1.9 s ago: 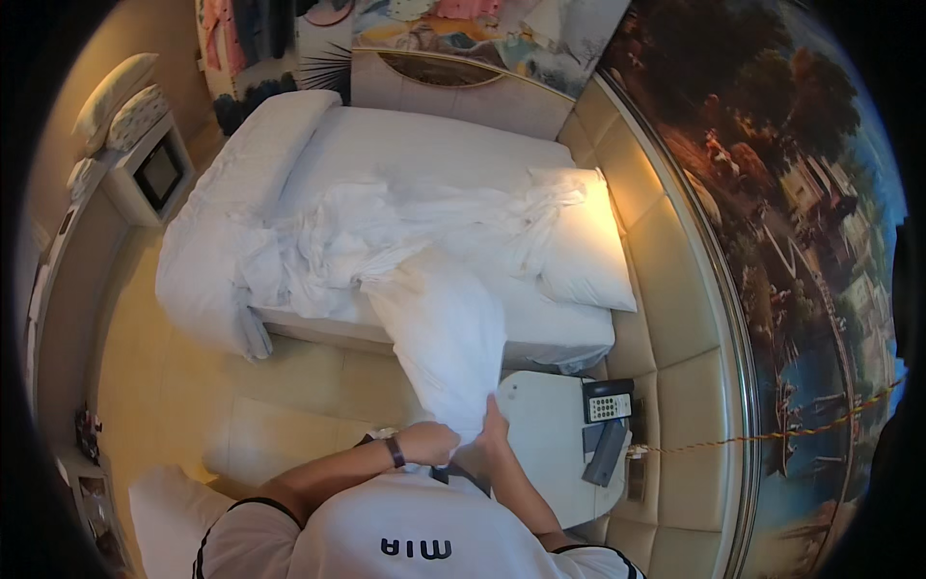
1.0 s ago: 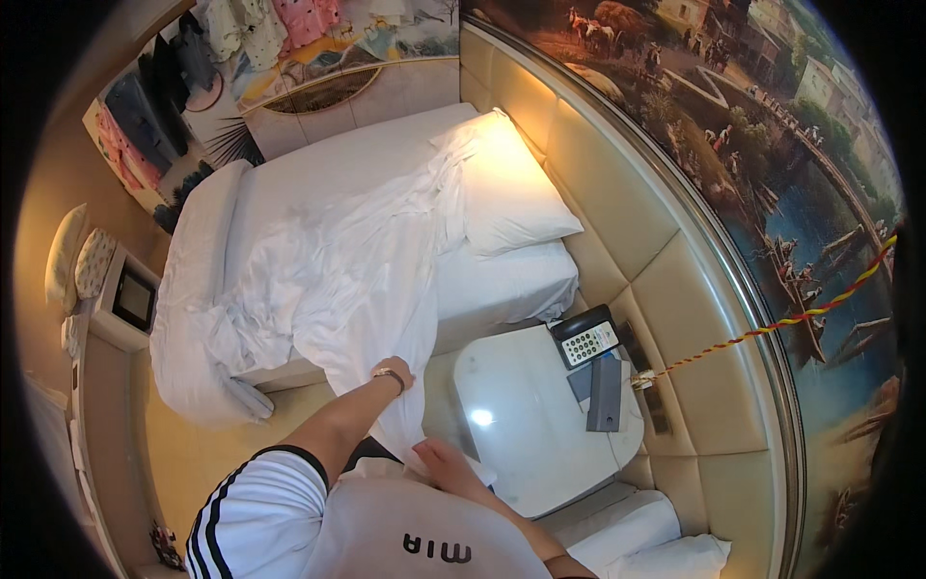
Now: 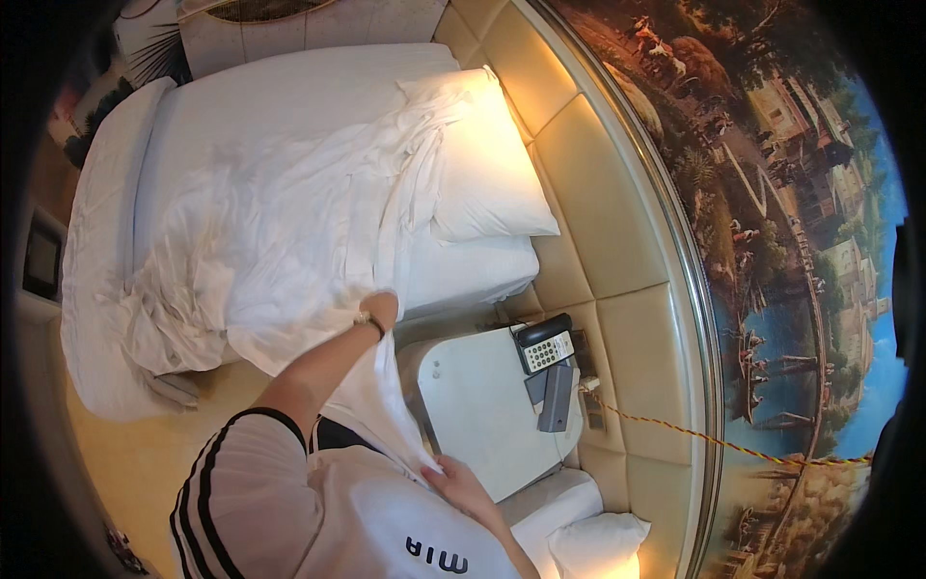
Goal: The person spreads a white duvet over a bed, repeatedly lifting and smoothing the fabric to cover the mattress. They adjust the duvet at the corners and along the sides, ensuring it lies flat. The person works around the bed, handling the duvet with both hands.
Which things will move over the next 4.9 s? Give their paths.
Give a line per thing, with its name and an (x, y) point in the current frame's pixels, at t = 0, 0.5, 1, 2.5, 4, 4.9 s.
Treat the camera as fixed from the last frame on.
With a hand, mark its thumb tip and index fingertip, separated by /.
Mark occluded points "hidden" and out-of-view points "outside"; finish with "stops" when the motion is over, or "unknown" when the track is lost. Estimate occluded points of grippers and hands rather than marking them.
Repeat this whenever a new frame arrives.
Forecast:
white duvet cover sheet: (318, 253) (294, 194) (326, 226) (380, 204) (305, 223) (297, 231)
left hand: (388, 303)/(387, 306) (229, 106)/(235, 103) (233, 141)/(242, 134) (386, 303)/(383, 304) (275, 322)/(262, 297) (223, 298)/(232, 289)
right hand: (426, 471)/(426, 472) (402, 364)/(400, 361) (450, 300)/(444, 302) (400, 303)/(397, 304) (436, 262)/(426, 259) (428, 296)/(429, 295)

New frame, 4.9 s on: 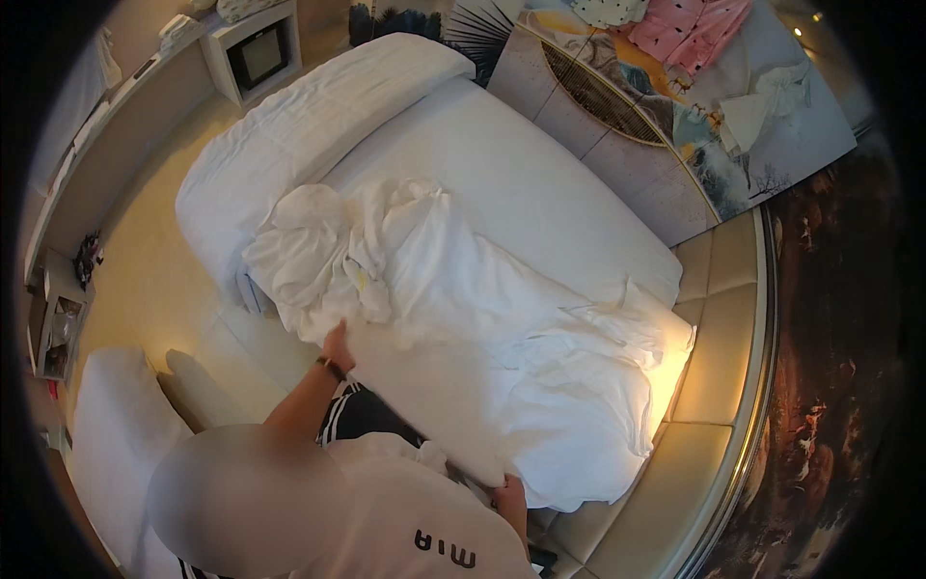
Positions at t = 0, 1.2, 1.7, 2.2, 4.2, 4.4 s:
white duvet cover sheet: (456, 340) (430, 314) (389, 296) (380, 284) (262, 250) (281, 245)
left hand: (352, 322)/(365, 320) (390, 387)/(398, 393) (271, 285)/(279, 278) (313, 329)/(326, 328) (118, 287)/(124, 292) (134, 282)/(141, 281)
right hand: (493, 477)/(494, 473) (386, 350)/(388, 341) (403, 357)/(406, 356) (350, 317)/(347, 309) (211, 281)/(217, 291) (211, 256)/(212, 256)

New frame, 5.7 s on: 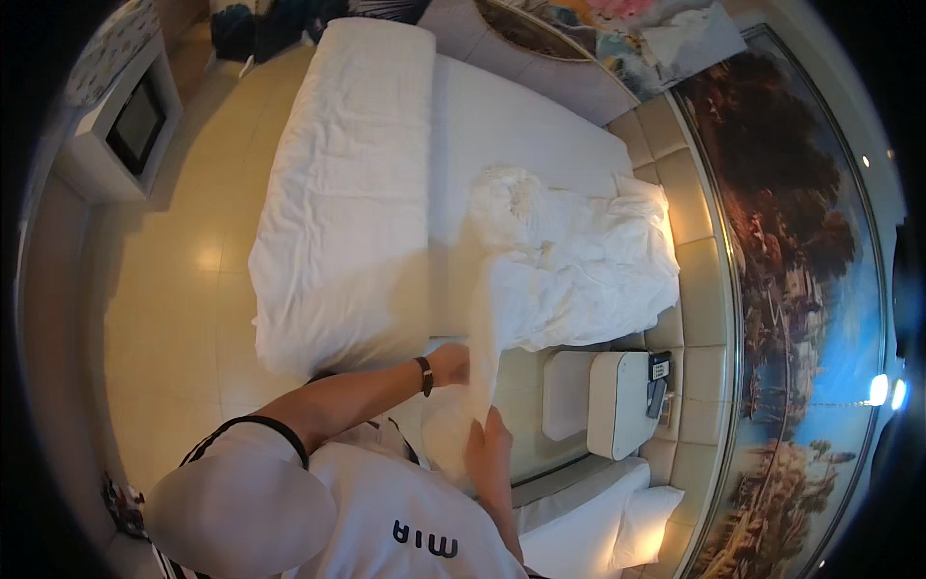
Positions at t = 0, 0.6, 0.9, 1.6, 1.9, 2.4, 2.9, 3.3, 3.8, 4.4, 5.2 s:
white duvet cover sheet: (557, 268) (569, 298) (561, 286) (522, 258) (524, 261) (513, 270) (496, 311) (480, 320) (474, 309) (435, 254) (434, 241)
left hand: (477, 354)/(480, 357) (498, 330)/(494, 337) (471, 281)/(469, 282) (399, 296)/(396, 295) (408, 317)/(391, 319) (363, 192)/(370, 207) (314, 185)/(324, 198) (304, 182)/(301, 195) (285, 204)/(291, 210) (277, 204)/(274, 215) (314, 185)/(325, 198)
right hand: (478, 422)/(479, 411) (523, 454)/(512, 448) (524, 452)/(521, 446) (384, 369)/(379, 357) (348, 361)/(354, 346) (378, 428)/(390, 418) (288, 419)/(292, 413) (281, 397)/(293, 393) (269, 393)/(280, 392) (245, 396)/(258, 400) (201, 378)/(218, 371)

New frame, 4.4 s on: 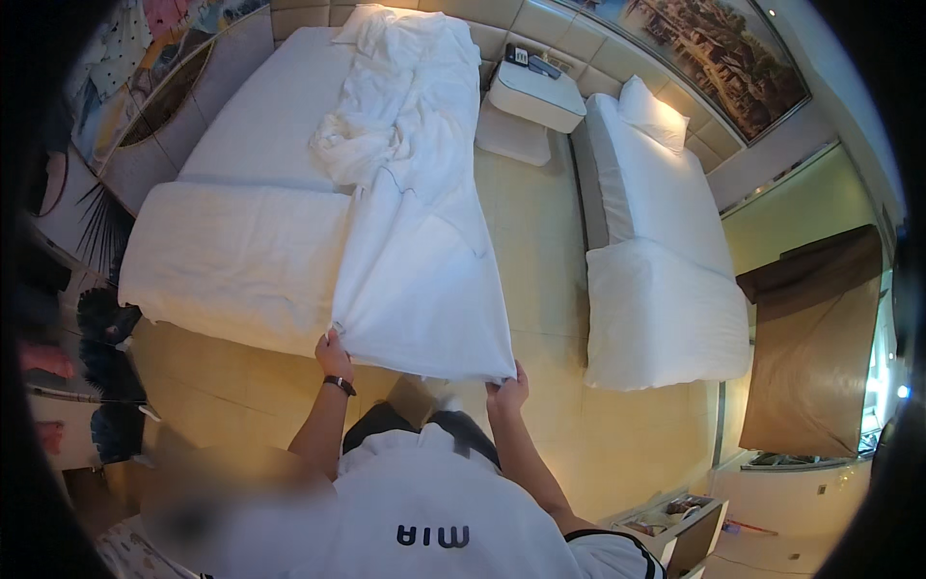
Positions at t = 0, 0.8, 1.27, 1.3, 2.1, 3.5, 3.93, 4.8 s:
white duvet cover sheet: (417, 181) (406, 180) (402, 179) (403, 177) (390, 133) (342, 140) (311, 136) (262, 144)
left hand: (331, 330)/(340, 335) (316, 292)/(329, 284) (319, 302)/(329, 297) (321, 302)/(331, 297) (306, 302)/(319, 307) (258, 238)/(265, 247) (250, 220)/(251, 229) (172, 235)/(186, 229)
right hand: (507, 369)/(510, 359) (493, 411)/(487, 392) (483, 420)/(479, 409) (482, 419)/(479, 410) (331, 247)/(335, 244) (320, 223)/(325, 220) (276, 179)/(279, 175) (232, 110)/(240, 107)

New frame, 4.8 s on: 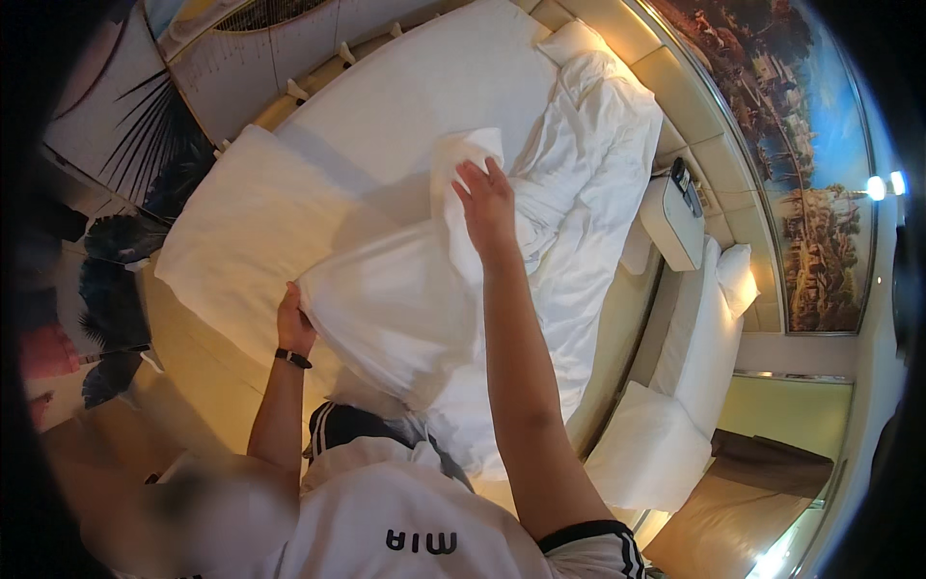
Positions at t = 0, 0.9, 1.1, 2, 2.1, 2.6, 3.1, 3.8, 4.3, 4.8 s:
white duvet cover sheet: (506, 268) (497, 283) (492, 295) (509, 347) (524, 357) (527, 345) (540, 322) (502, 284) (496, 281) (509, 265)
left hand: (290, 282)/(312, 275) (338, 345)/(330, 337) (306, 323)/(308, 326) (413, 379)/(397, 367) (409, 375)/(398, 366) (401, 424)/(391, 423) (357, 417)/(359, 413) (399, 341)/(401, 348) (343, 312)/(348, 319) (378, 376)/(388, 363)
right hand: (480, 170)/(482, 157) (406, 377)/(414, 375) (414, 373)/(409, 374) (481, 476)/(474, 463) (510, 500)/(506, 481) (480, 500)/(473, 500) (439, 418)/(439, 411) (454, 356)/(456, 356) (321, 367)/(328, 372) (403, 302)/(414, 295)

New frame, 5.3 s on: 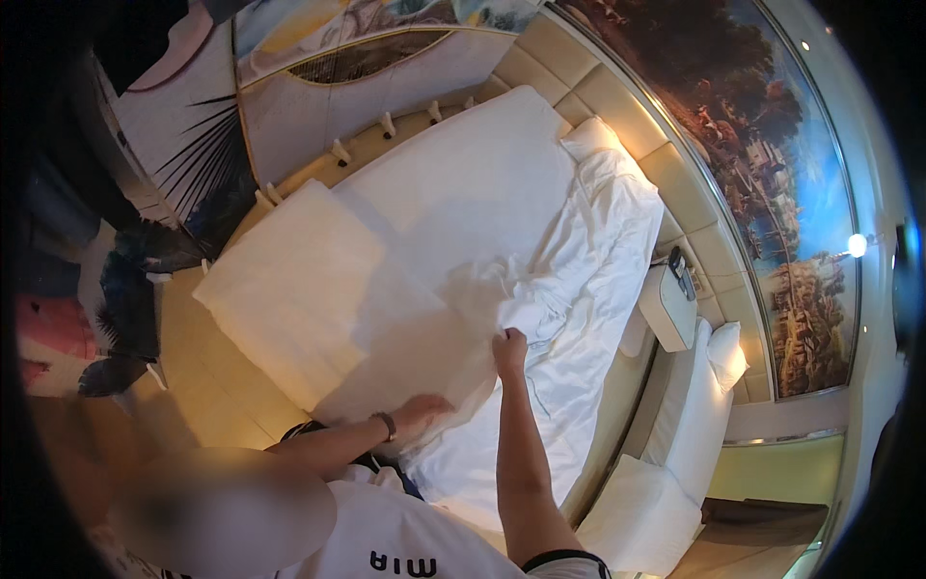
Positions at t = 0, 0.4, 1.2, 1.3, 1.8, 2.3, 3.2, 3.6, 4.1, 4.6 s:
white duvet cover sheet: (557, 333) (570, 347) (556, 345) (545, 342) (519, 322) (461, 301) (467, 322) (435, 322) (303, 267) (334, 324)
left hand: (448, 408)/(451, 412) (470, 330)/(471, 346) (388, 430)/(399, 424) (397, 449)/(402, 445) (392, 294)/(404, 301) (162, 227)/(168, 221) (178, 274)/(187, 268) (194, 305)/(209, 289) (175, 192)/(174, 192) (110, 199)/(110, 195)
right hand: (497, 338)/(498, 337) (460, 395)/(462, 385) (455, 366)/(451, 357) (433, 377)/(437, 364) (424, 409)/(424, 384) (349, 381)/(352, 368) (256, 348)/(235, 353) (255, 315)/(252, 302) (224, 276)/(231, 277) (230, 311)/(244, 300)

